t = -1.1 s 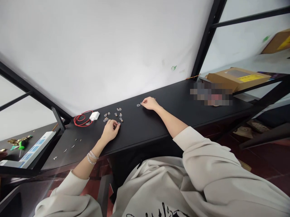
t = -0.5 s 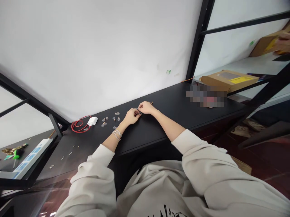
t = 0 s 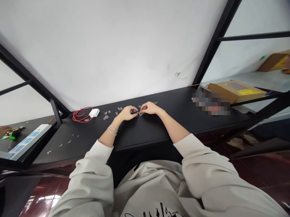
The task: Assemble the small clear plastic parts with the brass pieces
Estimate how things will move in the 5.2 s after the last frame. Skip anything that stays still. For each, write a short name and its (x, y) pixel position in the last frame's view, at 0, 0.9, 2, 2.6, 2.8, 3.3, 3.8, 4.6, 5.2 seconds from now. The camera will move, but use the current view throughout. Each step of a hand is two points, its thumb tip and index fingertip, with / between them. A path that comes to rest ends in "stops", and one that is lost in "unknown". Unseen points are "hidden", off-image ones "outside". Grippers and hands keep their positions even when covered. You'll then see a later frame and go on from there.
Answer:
small clear plastic part: hidden hidden (139, 108) (139, 108) (139, 108) (143, 106) (144, 108) (147, 106) (147, 106)
left hand: (136, 115)/(138, 112) (139, 116)/(139, 112) (139, 111)/(138, 111) (139, 111)/(138, 111) (140, 110)/(139, 111) (136, 111)/(140, 111) (143, 167)/(145, 164) (139, 122)/(139, 120) (138, 109)/(137, 108)
right hand: (141, 112)/(140, 112) (142, 112)/(140, 113) (139, 106)/(138, 106) (138, 107)/(138, 107) (138, 107)/(139, 107) (143, 103)/(143, 103) (141, 103)/(141, 104) (157, 97)/(157, 96) (159, 103)/(158, 102)

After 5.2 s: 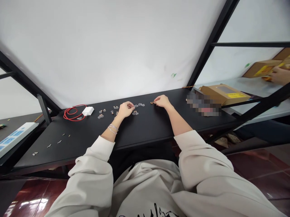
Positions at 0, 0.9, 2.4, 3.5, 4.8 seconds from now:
small brass piece: (153, 102) (140, 105) hidden hidden hidden
right hand: (155, 103)/(154, 102) (141, 105)/(142, 104) (137, 111)/(136, 109) (135, 107)/(136, 107) (143, 101)/(143, 101)

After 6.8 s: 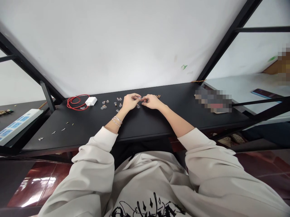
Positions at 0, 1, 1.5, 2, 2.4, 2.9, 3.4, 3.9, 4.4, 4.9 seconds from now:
right hand: (143, 103)/(141, 101) (140, 100)/(142, 99) (138, 101)/(142, 99) (138, 100)/(142, 99) (140, 97)/(141, 99) (141, 100)/(140, 99) (141, 98)/(142, 96) (140, 98)/(143, 97) (140, 99)/(142, 97) (140, 99)/(140, 97)

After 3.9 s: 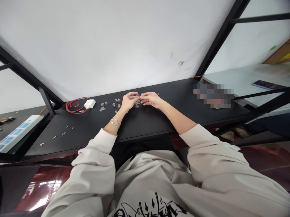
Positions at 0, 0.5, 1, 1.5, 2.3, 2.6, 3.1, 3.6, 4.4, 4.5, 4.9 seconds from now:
left hand: (141, 98)/(138, 94) (140, 98)/(138, 95) (141, 98)/(138, 95) (141, 97)/(138, 95) (142, 97)/(138, 96) (142, 96)/(138, 96) (142, 96)/(139, 97) (143, 97)/(139, 97) (140, 101)/(138, 99) (139, 101)/(138, 99) (138, 103)/(138, 102)
right hand: (139, 98)/(141, 97) (138, 98)/(141, 96) (138, 98)/(139, 96) (138, 97)/(139, 96) (138, 95)/(140, 96) (139, 95)/(140, 96) (139, 97)/(140, 95) (139, 96)/(139, 96) (141, 99)/(143, 96) (142, 100)/(144, 95) (146, 98)/(147, 94)

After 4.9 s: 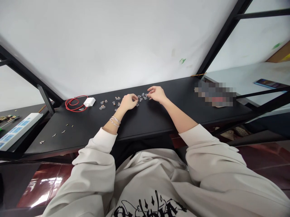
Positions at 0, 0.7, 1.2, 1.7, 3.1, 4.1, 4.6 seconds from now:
small clear plastic part: (140, 100) (139, 100) (140, 99) (139, 98) (140, 98) (157, 83) (158, 83)
left hand: (138, 101)/(138, 100) (140, 99)/(138, 99) (141, 96)/(139, 97) (139, 97)/(139, 98) (138, 99)/(138, 97) (155, 96)/(157, 95) (151, 95)/(154, 91)
right hand: (146, 96)/(147, 92) (139, 103)/(141, 99) (138, 101)/(141, 98) (137, 102)/(140, 100) (140, 100)/(142, 98) (155, 83)/(157, 83) (157, 82)/(158, 83)

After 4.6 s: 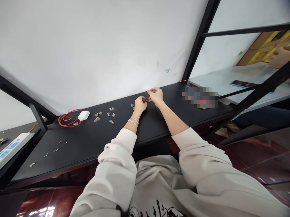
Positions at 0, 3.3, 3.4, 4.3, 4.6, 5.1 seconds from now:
small clear plastic part: (149, 92) (137, 106) (137, 105) (135, 106) stops
right hand: (147, 91)/(149, 91) (137, 109)/(136, 107) (137, 108)/(136, 106) (136, 107)/(133, 105) (135, 107)/(132, 103) (134, 106)/(132, 102)

